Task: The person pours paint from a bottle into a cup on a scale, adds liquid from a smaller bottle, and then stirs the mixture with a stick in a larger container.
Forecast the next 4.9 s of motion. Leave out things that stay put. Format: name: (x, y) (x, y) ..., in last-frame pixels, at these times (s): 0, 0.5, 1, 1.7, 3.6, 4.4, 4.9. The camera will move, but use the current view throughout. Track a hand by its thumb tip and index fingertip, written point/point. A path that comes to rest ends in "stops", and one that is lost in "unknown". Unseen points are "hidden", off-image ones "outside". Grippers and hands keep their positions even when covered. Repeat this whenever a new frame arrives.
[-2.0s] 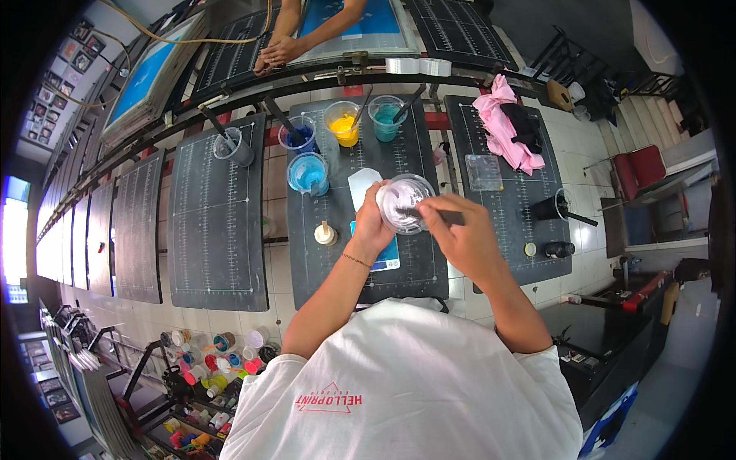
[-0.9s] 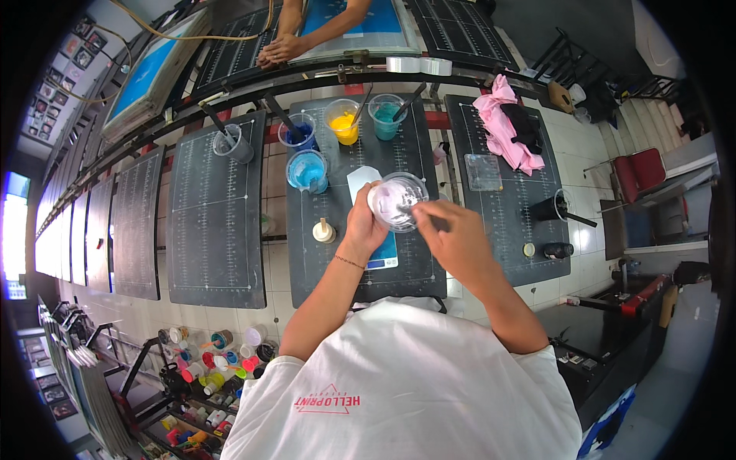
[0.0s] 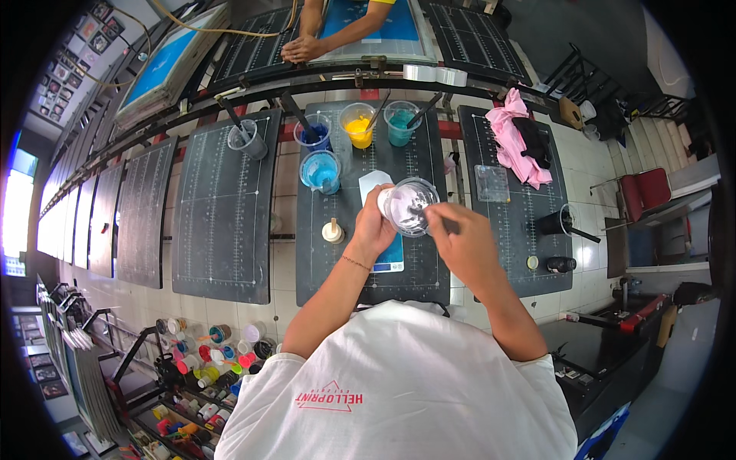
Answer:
dark flat stirring stick: (435, 219) (432, 227) (437, 217) (444, 213) (431, 230) (438, 226) (443, 236)
right hand: (431, 213)/(431, 209) (431, 216)/(429, 212) (434, 214)/(433, 211) (438, 211)/(438, 210) (428, 217)/(432, 216) (431, 224)/(433, 220) (436, 227)/(436, 226)

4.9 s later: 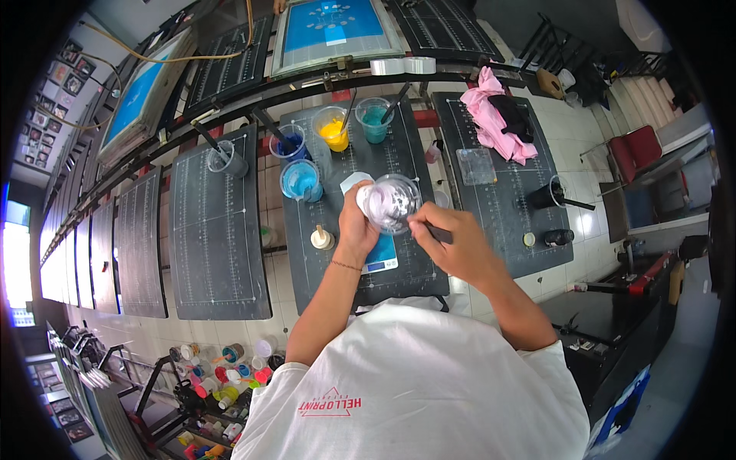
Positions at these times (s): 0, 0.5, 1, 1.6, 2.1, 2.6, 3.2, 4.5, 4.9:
clear plastic cup of pale lilac paint: (390, 204) (388, 203) (384, 202) (378, 202) (384, 200) (389, 199) (386, 201) (416, 218) (410, 214)
dark flat stirring stick: (427, 228) (426, 210) (428, 204) (421, 205) (425, 200) (420, 210) (427, 203) (444, 204) (443, 205)
left hand: (358, 186)/(374, 184) (357, 181)/(373, 178) (356, 183)/(370, 180) (353, 185)/(369, 180) (356, 183)/(375, 178) (356, 181)/(372, 177) (353, 182)/(373, 176) (390, 198)/(413, 193) (395, 194)/(417, 189)
right hand: (418, 220)/(418, 218) (418, 211)/(420, 213) (427, 197)/(428, 200) (417, 202)/(421, 203) (423, 195)/(428, 197) (415, 206)/(421, 206) (423, 199)/(425, 203) (455, 165)/(458, 206) (447, 174)/(454, 211)

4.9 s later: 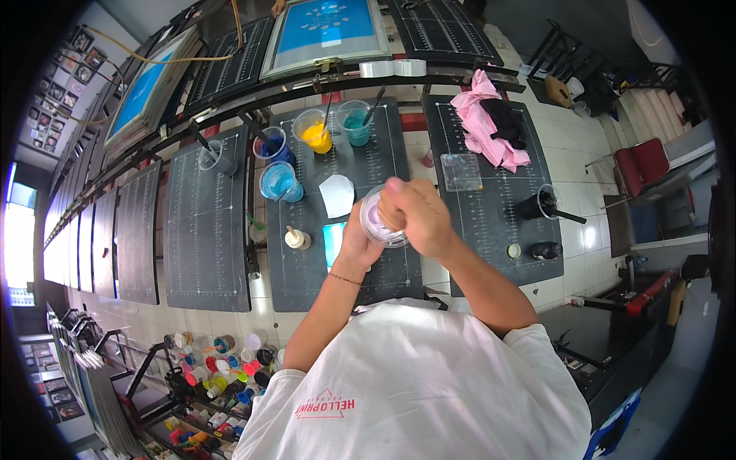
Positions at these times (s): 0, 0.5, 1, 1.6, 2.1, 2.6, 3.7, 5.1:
clear plastic cup of pale lilac paint: (381, 219) (377, 219) (392, 218) (393, 213) (395, 210) (388, 211) (406, 220) (386, 211)
dark flat stirring stick: (394, 212) (394, 213) (393, 215) (390, 207) (391, 204) (395, 206) (418, 208) (405, 214)
left hand: (367, 198)/(388, 194) (361, 201)/(384, 195) (368, 198)/(393, 192) (369, 195)/(394, 189) (372, 192)/(397, 186) (369, 197)/(391, 192) (378, 202)/(404, 198) (359, 196)/(383, 191)
right hand: (396, 180)/(408, 218) (388, 178)/(400, 217) (407, 171)/(413, 207) (431, 168)/(427, 211) (428, 163)/(430, 205) (444, 153)/(442, 194) (468, 167)/(451, 207) (402, 209)/(398, 208)

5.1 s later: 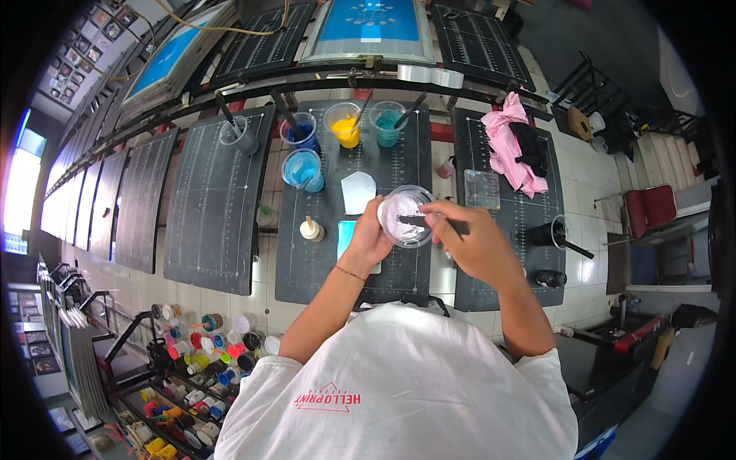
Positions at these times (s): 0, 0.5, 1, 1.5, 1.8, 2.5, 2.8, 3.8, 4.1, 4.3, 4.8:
dark flat stirring stick: (432, 223) (441, 224) (436, 237) (445, 222) (444, 218) (443, 221) (446, 218) (437, 227) (450, 218) (446, 226) (457, 211)
left hand: (381, 197)/(406, 196) (377, 193)/(398, 192) (379, 192)/(399, 190) (379, 192)/(402, 191) (376, 190)/(397, 190) (372, 188)/(394, 187) (371, 188)/(392, 187) (373, 185)/(394, 185) stops
right hand: (432, 218)/(426, 216) (441, 210)/(441, 215) (432, 228)/(432, 234) (457, 211)/(446, 220) (447, 211)/(445, 218) (446, 212)/(442, 221) (452, 208)/(448, 217) (442, 215)/(439, 226) (454, 211)/(450, 221) (449, 213)/(447, 223) (456, 203)/(451, 212)

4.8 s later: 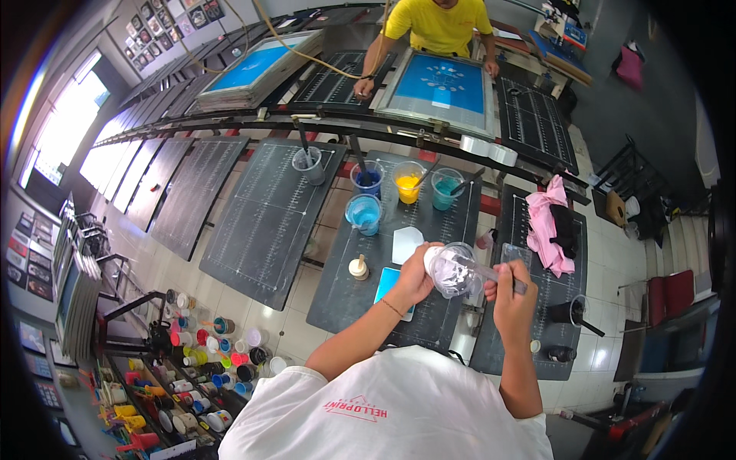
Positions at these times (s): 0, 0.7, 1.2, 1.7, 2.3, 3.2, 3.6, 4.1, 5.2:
clear plastic cup of pale lilac paint: (452, 269) (450, 270) (450, 271) (447, 271) (446, 270) (445, 269) (446, 269) (442, 267) (438, 264)
dark flat stirring stick: (492, 276) (488, 274) (479, 279) (473, 287) (478, 284) (478, 280) (487, 270) (481, 275) (466, 285)
right hand: (493, 269)/(487, 276) (493, 268)/(487, 276) (487, 268)/(484, 280) (476, 277)/(475, 286) (478, 278)/(482, 290) (480, 273)/(480, 286) (493, 264)/(490, 277) (484, 266)/(482, 282) (477, 274)/(475, 286)

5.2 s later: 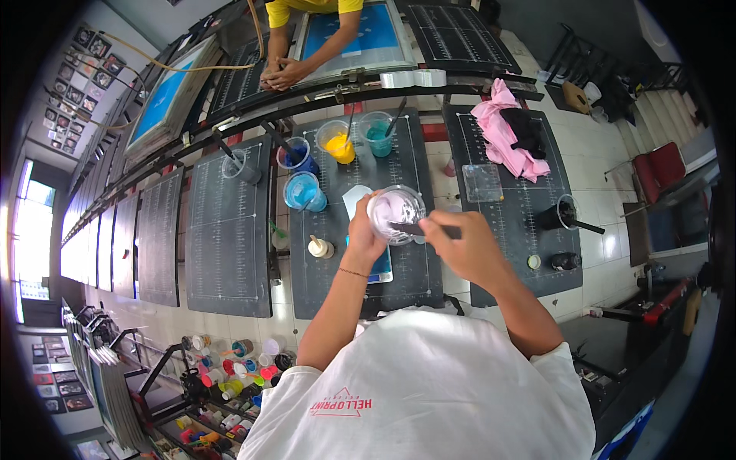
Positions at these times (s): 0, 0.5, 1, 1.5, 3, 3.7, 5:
dark flat stirring stick: (424, 230) (429, 215) (422, 233) (424, 217) (421, 243) (411, 247) (399, 240)
right hand: (430, 214)/(435, 227) (419, 223)/(431, 232) (419, 222)/(433, 232) (420, 216)/(431, 223) (419, 227)/(433, 238) (415, 226)/(426, 237) (389, 244)/(411, 257)

